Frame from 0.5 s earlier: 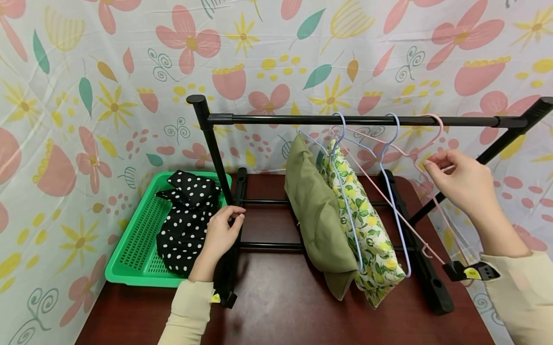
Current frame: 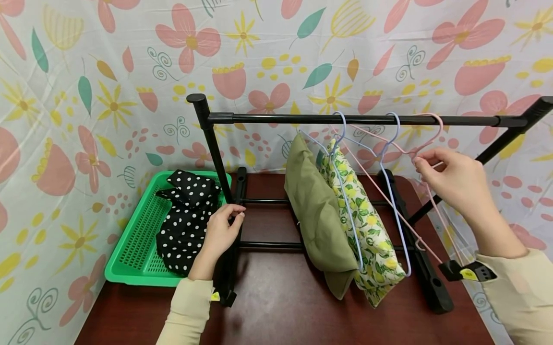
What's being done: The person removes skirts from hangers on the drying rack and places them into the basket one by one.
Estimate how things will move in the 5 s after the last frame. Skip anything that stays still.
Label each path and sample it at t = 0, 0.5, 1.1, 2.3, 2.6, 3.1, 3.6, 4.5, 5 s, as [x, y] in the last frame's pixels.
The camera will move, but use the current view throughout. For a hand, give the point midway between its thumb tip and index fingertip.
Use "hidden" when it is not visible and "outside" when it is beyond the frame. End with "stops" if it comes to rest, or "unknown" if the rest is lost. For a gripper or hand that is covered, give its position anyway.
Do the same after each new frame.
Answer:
light blue wire hanger: [333, 166] [333, 166] [333, 166] [333, 166] [332, 166] [332, 166] [331, 166] [330, 160] [324, 157]
left hand: [253, 212] [255, 212] [256, 212] [264, 213] [265, 215] [269, 218] [271, 220] [278, 219] [283, 218]
right hand: [425, 161] [400, 157] [371, 162] [340, 156] stops

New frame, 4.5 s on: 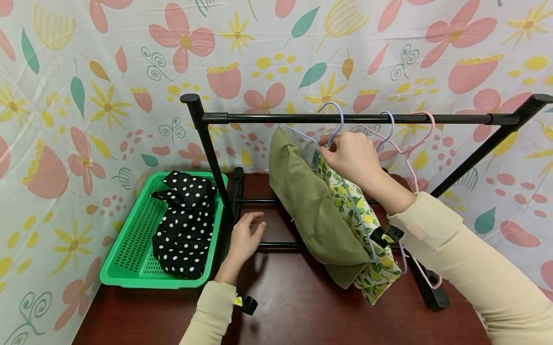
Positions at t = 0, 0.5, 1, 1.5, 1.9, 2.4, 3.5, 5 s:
light blue wire hanger: [326, 159] [319, 156] [313, 160] [309, 160] [308, 160] [317, 156] [324, 155] [326, 155]
olive green skirt: [312, 206] [307, 206] [302, 209] [299, 210] [296, 209] [300, 208] [293, 204] [282, 197]
left hand: [274, 219] [280, 218] [285, 219] [283, 218] [287, 219] [279, 221] [262, 203] [240, 201]
right hand: [333, 153] [331, 155] [316, 150] [312, 151] [313, 152] [322, 152] [328, 147] [339, 153]

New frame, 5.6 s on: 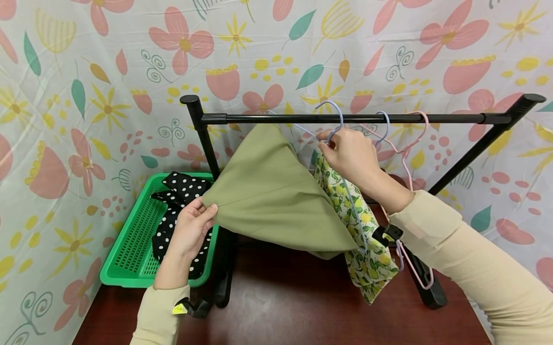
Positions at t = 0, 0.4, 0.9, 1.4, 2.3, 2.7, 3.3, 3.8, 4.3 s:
light blue wire hanger: [324, 151] [325, 149] [324, 150] [326, 149] [327, 148] [329, 148] [328, 148] [331, 146] [338, 147]
olive green skirt: [276, 195] [272, 193] [270, 192] [264, 188] [257, 183] [250, 183] [238, 181] [191, 223] [179, 210]
left hand: [227, 202] [221, 200] [213, 200] [197, 196] [169, 189] [157, 184] [132, 169] [120, 155] [89, 132]
right hand: [329, 144] [329, 140] [329, 142] [330, 141] [338, 148] [333, 138] [334, 140] [337, 144] [343, 142]

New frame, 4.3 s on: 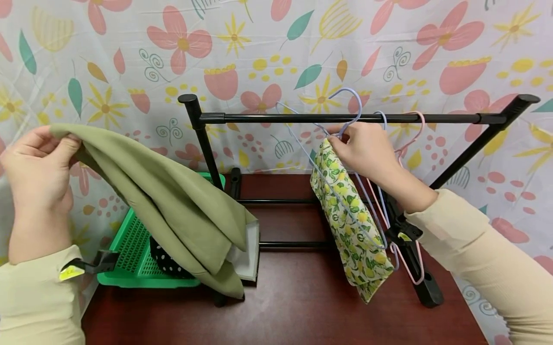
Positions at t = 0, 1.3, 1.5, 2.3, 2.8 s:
light blue wire hanger: [335, 147] [360, 157] [368, 159] [402, 166] [420, 176]
olive green skirt: [177, 209] [142, 200] [137, 198] [158, 226] [167, 239]
right hand: [341, 141] [364, 141] [370, 141] [407, 149] [428, 161]

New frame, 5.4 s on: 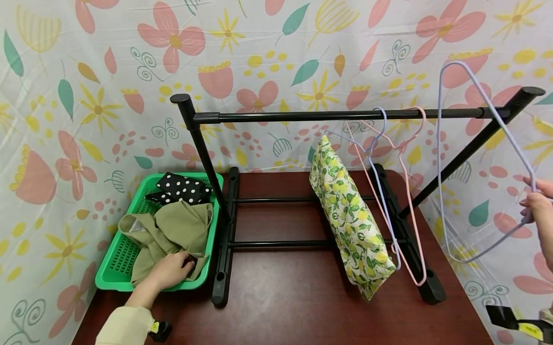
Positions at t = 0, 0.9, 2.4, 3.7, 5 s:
light blue wire hanger: [501, 172] [489, 203] [456, 204] [431, 174] [415, 158]
left hand: [202, 263] [195, 253] [202, 239] [217, 236] [219, 241]
right hand: [536, 187] [523, 212] [482, 194] [454, 163] [426, 144]

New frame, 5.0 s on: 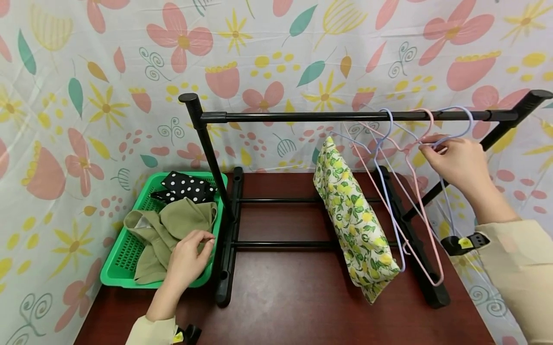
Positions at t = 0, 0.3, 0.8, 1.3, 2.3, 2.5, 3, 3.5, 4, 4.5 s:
left hand: [223, 239] [225, 234] [233, 226] [236, 227] [235, 229] [234, 228] [237, 228] [239, 225] [243, 223] [248, 223]
right hand: [432, 146] [431, 149] [429, 155] [429, 156] [445, 151] [449, 155] [436, 158] [403, 156] [385, 155] [380, 158]

